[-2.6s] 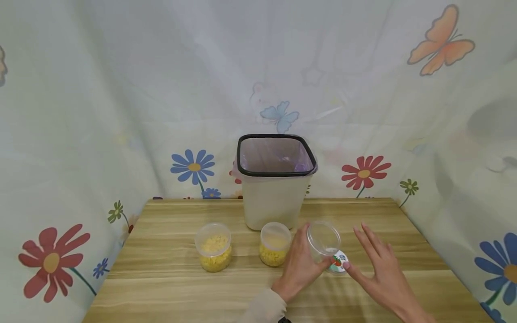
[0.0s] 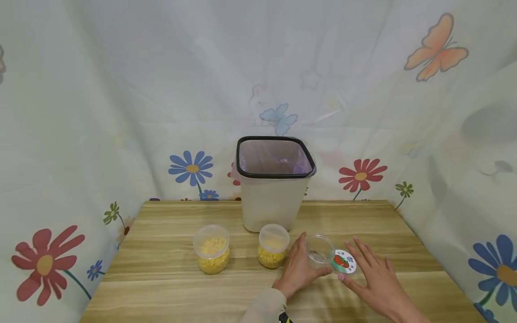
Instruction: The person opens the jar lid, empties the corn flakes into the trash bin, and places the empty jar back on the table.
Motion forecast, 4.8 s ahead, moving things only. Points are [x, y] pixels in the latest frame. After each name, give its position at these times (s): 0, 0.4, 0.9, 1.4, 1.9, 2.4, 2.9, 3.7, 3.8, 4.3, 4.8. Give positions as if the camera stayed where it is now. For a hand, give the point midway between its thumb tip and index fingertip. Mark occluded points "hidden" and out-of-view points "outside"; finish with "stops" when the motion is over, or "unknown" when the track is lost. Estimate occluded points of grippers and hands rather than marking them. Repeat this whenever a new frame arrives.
empty clear plastic jar: [319, 251] [322, 252] [328, 245] stops
left hand: [319, 247] [328, 243] [331, 239] [327, 241] [311, 238] [294, 232] [285, 228] [277, 232] [276, 232] [275, 237] [278, 240]
right hand: [342, 255] [348, 248] [351, 243] [346, 239] [336, 237] [319, 232] [306, 228] [299, 228] [298, 228] unknown

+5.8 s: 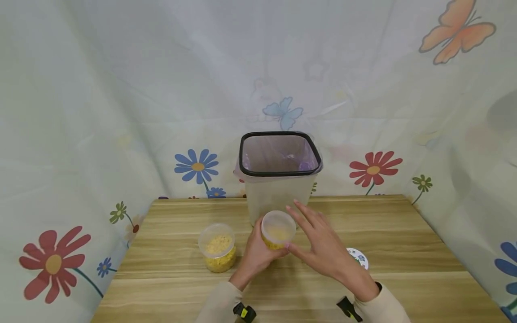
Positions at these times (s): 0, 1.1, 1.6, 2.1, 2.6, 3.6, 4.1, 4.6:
right hand: [289, 225] [275, 223] [276, 222] [277, 226] [277, 230] [277, 235] [280, 222] [279, 227]

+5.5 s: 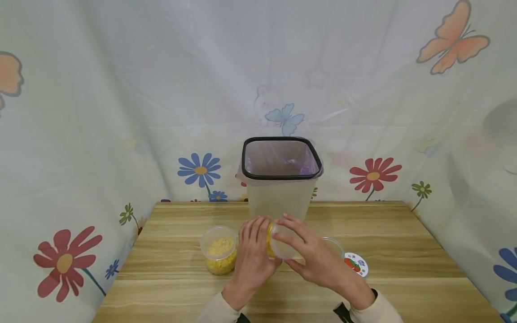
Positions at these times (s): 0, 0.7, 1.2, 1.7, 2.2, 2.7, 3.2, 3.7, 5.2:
right hand: [282, 246] [281, 230] [279, 230] [278, 241] [278, 243] [279, 228] [278, 234] [278, 242] [278, 230]

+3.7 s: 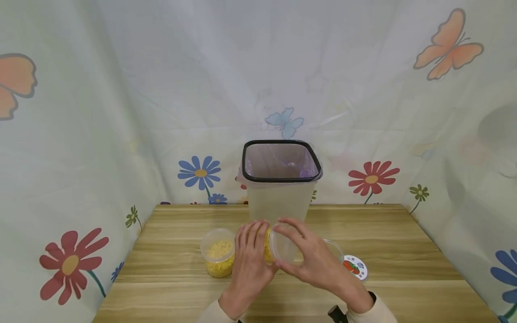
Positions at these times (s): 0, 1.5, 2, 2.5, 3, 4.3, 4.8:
small clear jar of corn flakes: [267, 244] [268, 244] [268, 245] [267, 245] [265, 243] [252, 238] [252, 238]
plain translucent jar lid: [284, 244] [284, 239] [284, 243] [286, 244] [293, 241] [285, 261] [287, 269]
left hand: [278, 240] [278, 237] [278, 240] [278, 241] [271, 239] [257, 234] [256, 235]
right hand: [278, 243] [279, 232] [279, 240] [282, 245] [287, 241] [281, 260] [282, 266]

